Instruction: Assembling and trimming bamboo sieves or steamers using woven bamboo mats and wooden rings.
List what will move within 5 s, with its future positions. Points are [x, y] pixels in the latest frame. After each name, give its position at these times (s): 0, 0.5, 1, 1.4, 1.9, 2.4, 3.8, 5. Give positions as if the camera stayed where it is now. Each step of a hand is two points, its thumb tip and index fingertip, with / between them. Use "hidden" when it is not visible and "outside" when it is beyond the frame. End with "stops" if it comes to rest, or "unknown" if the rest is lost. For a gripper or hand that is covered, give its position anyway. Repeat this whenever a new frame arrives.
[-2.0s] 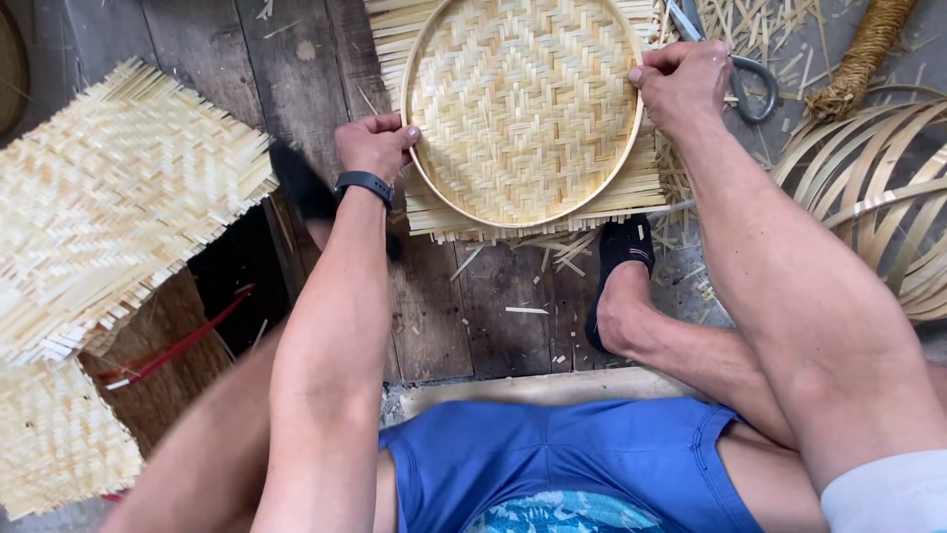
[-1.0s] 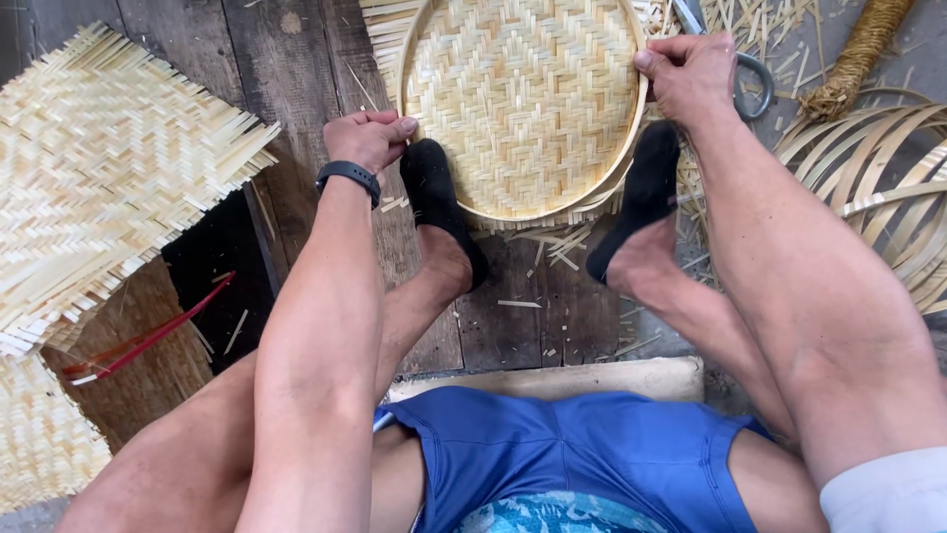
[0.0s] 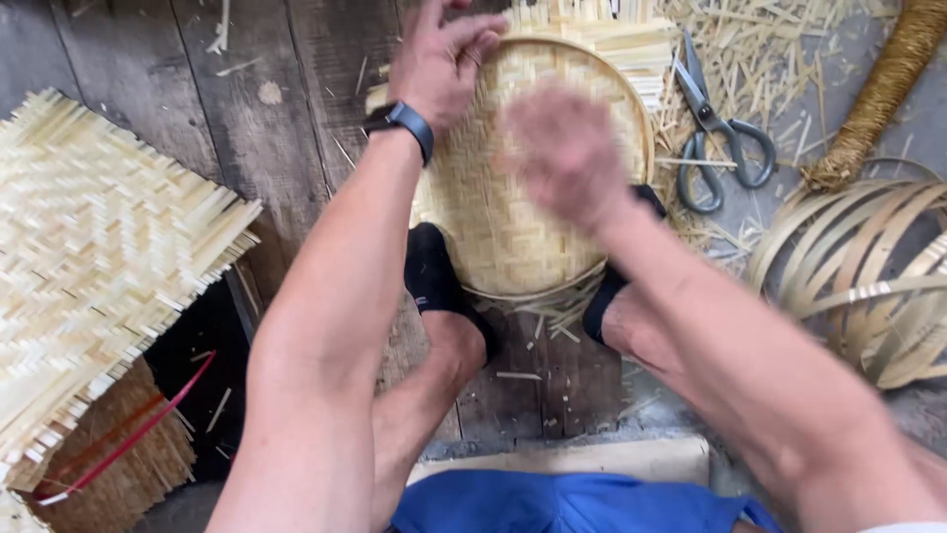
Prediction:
woven bamboo mat: [525, 160] [523, 190] [517, 197] [501, 175] [507, 205] [521, 177] [525, 208] [532, 219]
bamboo ring: [533, 166] [523, 191] [517, 199] [501, 177] [507, 207] [521, 180] [525, 208] [532, 219]
round wooden mold: hidden hidden hidden hidden hidden [537, 154] [540, 212] [550, 223]
large metal scissors: [713, 130] [713, 130] [713, 130] [713, 130] [690, 167] [744, 179] [636, 187] [654, 193]
left hand: [492, 35]/[496, 22] [499, 49]/[495, 66] [425, 90]/[429, 138] [341, 165]/[353, 189] [369, 227]/[370, 245] [297, 202]/[370, 195] [602, 234]/[565, 158] [575, 292]/[617, 210]
right hand: [495, 174]/[504, 133] [555, 41]/[570, 70] [602, 68]/[598, 115] [760, 82]/[766, 81] [712, 248]/[707, 263] [783, 143]/[696, 167] [663, 216]/[703, 197] [685, 218]/[720, 213]

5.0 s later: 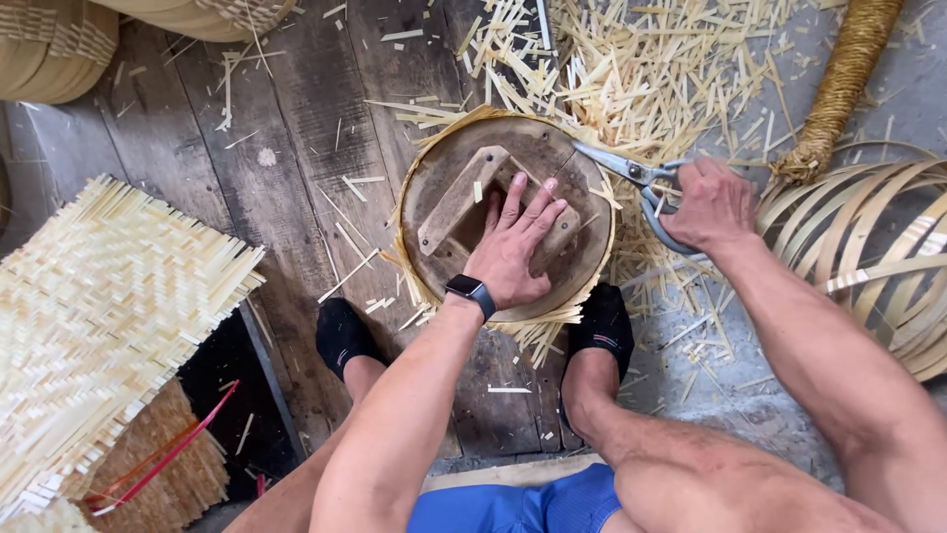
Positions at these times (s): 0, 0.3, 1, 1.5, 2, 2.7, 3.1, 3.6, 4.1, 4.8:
woven bamboo mat: [506, 219] [503, 216] [498, 218] [493, 217] [492, 219] [493, 225] [483, 217] stops
bamboo ring: [506, 219] [503, 216] [498, 218] [493, 217] [492, 219] [493, 225] [483, 217] [485, 221] [480, 221] [475, 217]
round wooden mold: [506, 219] [504, 216] [498, 217] [494, 217] [493, 218] [494, 225] [483, 217] [486, 220] [482, 220] [477, 216]
large metal scissors: [645, 181] [632, 203] [638, 174] [627, 164] [619, 153] [619, 157] [604, 148] [592, 153] [593, 153] [606, 155]
left hand: [540, 279]/[563, 200] [548, 273]/[554, 195] [574, 220]/[489, 182] [562, 254]/[503, 184] [547, 276]/[510, 193] [527, 298]/[520, 214] [513, 289]/[501, 215] [550, 230]/[481, 166] [540, 258]/[503, 172] [549, 218]/[476, 178]
right hand: [651, 199]/[686, 190] [627, 225]/[674, 214] [652, 187]/[686, 193] [640, 179]/[680, 183] [650, 164]/[674, 161] [625, 172]/[669, 164] [627, 170]/[656, 166] [610, 173]/[646, 154] [611, 159]/[649, 157] [617, 167]/[661, 156]

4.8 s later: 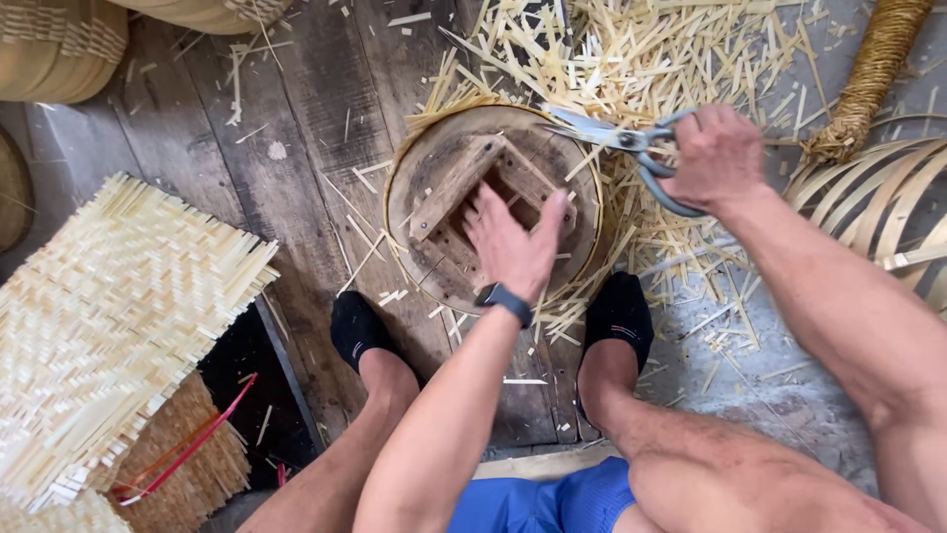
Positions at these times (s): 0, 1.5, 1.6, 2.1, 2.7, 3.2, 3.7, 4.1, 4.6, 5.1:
round wooden mold: [496, 210] [501, 204] [503, 206] [508, 211] [506, 214] [506, 213] [507, 221] [500, 220] [502, 215] [515, 215]
large metal scissors: [636, 142] [649, 145] [627, 134] [626, 128] [593, 117] [600, 123] [698, 70] [756, 270] [743, 77] [703, 105]
left hand: [570, 213]/[495, 171] [563, 261]/[519, 186] [562, 265]/[523, 188] [542, 291]/[540, 210] [510, 307]/[540, 228] [483, 299]/[534, 247] [485, 294]/[536, 250] [488, 287]/[532, 249] [511, 282]/[526, 252] [561, 103]/[548, 105]
right hand: [646, 156]/[694, 144] [650, 171]/[712, 131] [631, 159]/[688, 121] [630, 147]/[687, 122] [611, 141]/[652, 109] [617, 151]/[660, 108] [697, 114]/[740, 117] [780, 273]/[784, 263] [747, 83]/[772, 79] [605, 195]/[616, 193]

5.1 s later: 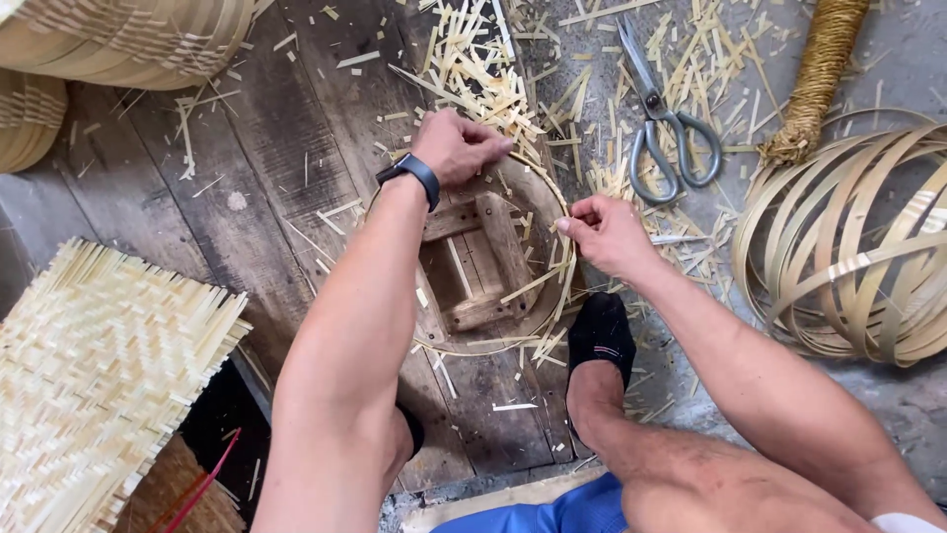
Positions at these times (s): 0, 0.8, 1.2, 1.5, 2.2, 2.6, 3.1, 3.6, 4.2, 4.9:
woven bamboo mat: hidden hidden hidden hidden hidden hidden [463, 230] [286, 221] [463, 210] [479, 209]
bamboo ring: [471, 249] [462, 251] [460, 256] [463, 259] [459, 222] [451, 236] [472, 237] [286, 221] [463, 210] [479, 209]
round wooden mold: [473, 252] [462, 254] [458, 261] [462, 262] [456, 226] [449, 240] [499, 298] [540, 260] hidden hidden
left hand: [504, 139]/[493, 141] [396, 179]/[390, 174] [369, 194]/[365, 197] [368, 294]/[364, 290] [459, 330]/[445, 334] [385, 309]/[374, 308] [415, 354]/[372, 298] [92, 279]/[177, 264] [310, 207]/[345, 208] [563, 211]/[505, 162]
right hand: [560, 223]/[571, 219] [663, 183]/[661, 175] [567, 276]/[578, 262] [578, 264]/[589, 245] [554, 267]/[564, 258] [538, 254]/[549, 231] [565, 257]/[493, 219] [629, 249]/[568, 221] [575, 280]/[594, 280] [618, 281]/[623, 270]

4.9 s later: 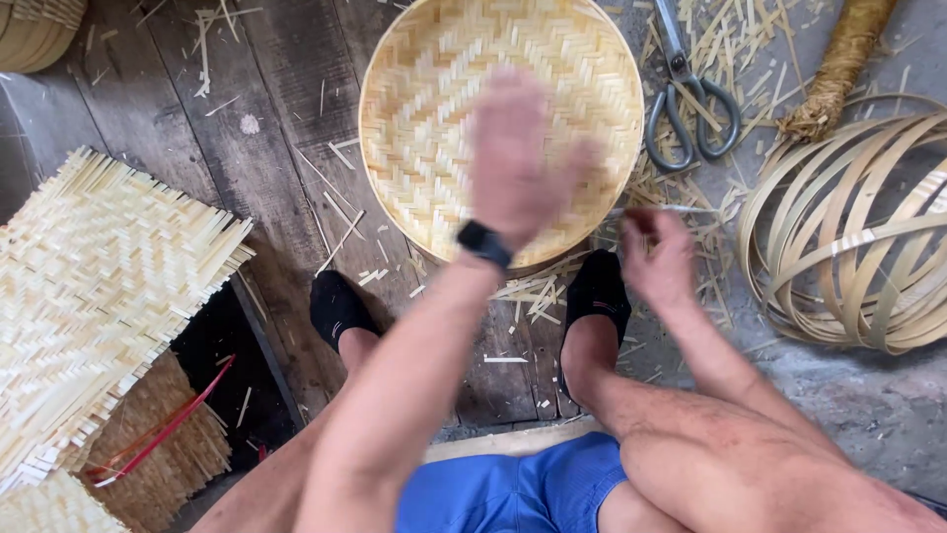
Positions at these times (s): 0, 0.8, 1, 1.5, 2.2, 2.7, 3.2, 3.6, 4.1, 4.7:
woven bamboo mat: [500, 126] outside outside outside hidden hidden hidden hidden hidden hidden
bamboo ring: [500, 126] outside outside outside hidden hidden hidden hidden hidden hidden
round wooden mold: hidden [501, 179] [501, 179] [501, 179] [467, 174] hidden hidden hidden [343, 167] hidden
woven bamboo mat: [92, 296] [92, 296] [92, 296] [92, 296] outside [460, 168] [455, 159] [444, 159] [476, 143] [466, 142]
left hand: [583, 134]/[531, 77] [233, 23]/outside outside outside [125, 288]/[133, 298] [502, 300]/[509, 255] [361, 206]/[353, 209] [363, 209]/[352, 211] [401, 222]/[387, 219] [372, 188]/[341, 173]
right hand: [623, 225]/[629, 215] [581, 266]/[588, 260] [587, 268]/[595, 260] [584, 269]/[594, 261] [537, 243]/[535, 264] [579, 176]/[574, 178] [563, 186]/[596, 146] [472, 236]/[454, 178] [486, 235]/[469, 175] [940, 197]/outside

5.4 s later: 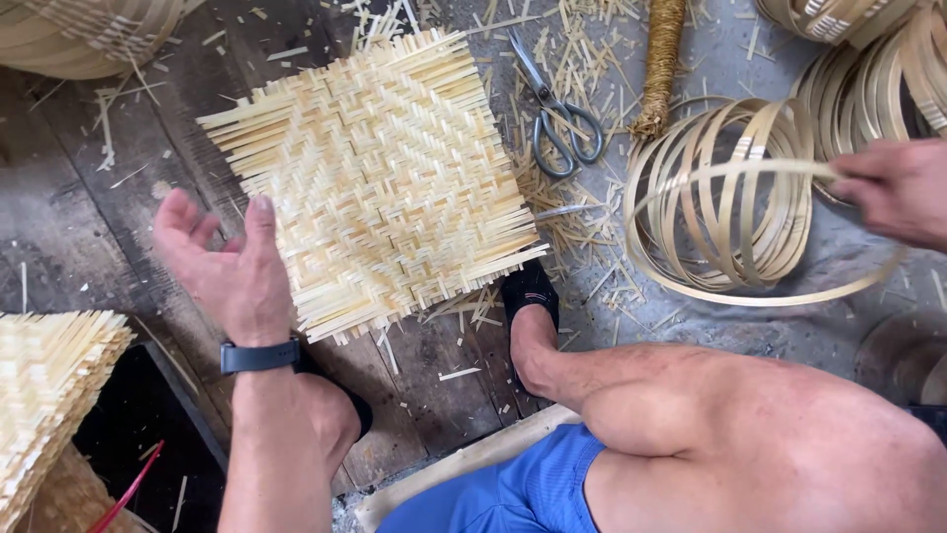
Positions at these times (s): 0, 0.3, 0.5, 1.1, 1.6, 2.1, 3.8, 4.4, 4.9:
woven bamboo mat: [377, 181] [377, 181] [377, 181] [377, 181] [377, 181] [377, 181] [371, 180] [378, 189] [389, 200]
bamboo ring: [769, 230] [569, 113] [425, 128] [341, 160] [359, 169] [372, 195] [373, 183] [374, 187] [386, 198]
left hand: [269, 198]/[186, 189] [243, 178]/[325, 178] [171, 190]/[243, 177] [174, 236]/[207, 231] [220, 237]/[226, 216] [268, 246]/[256, 234] [313, 104]/[292, 103] [317, 80]/[319, 91] [323, 89]/[326, 103]
right hand: [845, 177]/[837, 163] [701, 224]/[688, 211] [613, 242]/[577, 219] [466, 49]/[446, 64] [462, 125]/[463, 95] [465, 152]/[468, 134] [369, 303]/[349, 237] [335, 79]/[338, 69] [407, 87]/[422, 109]

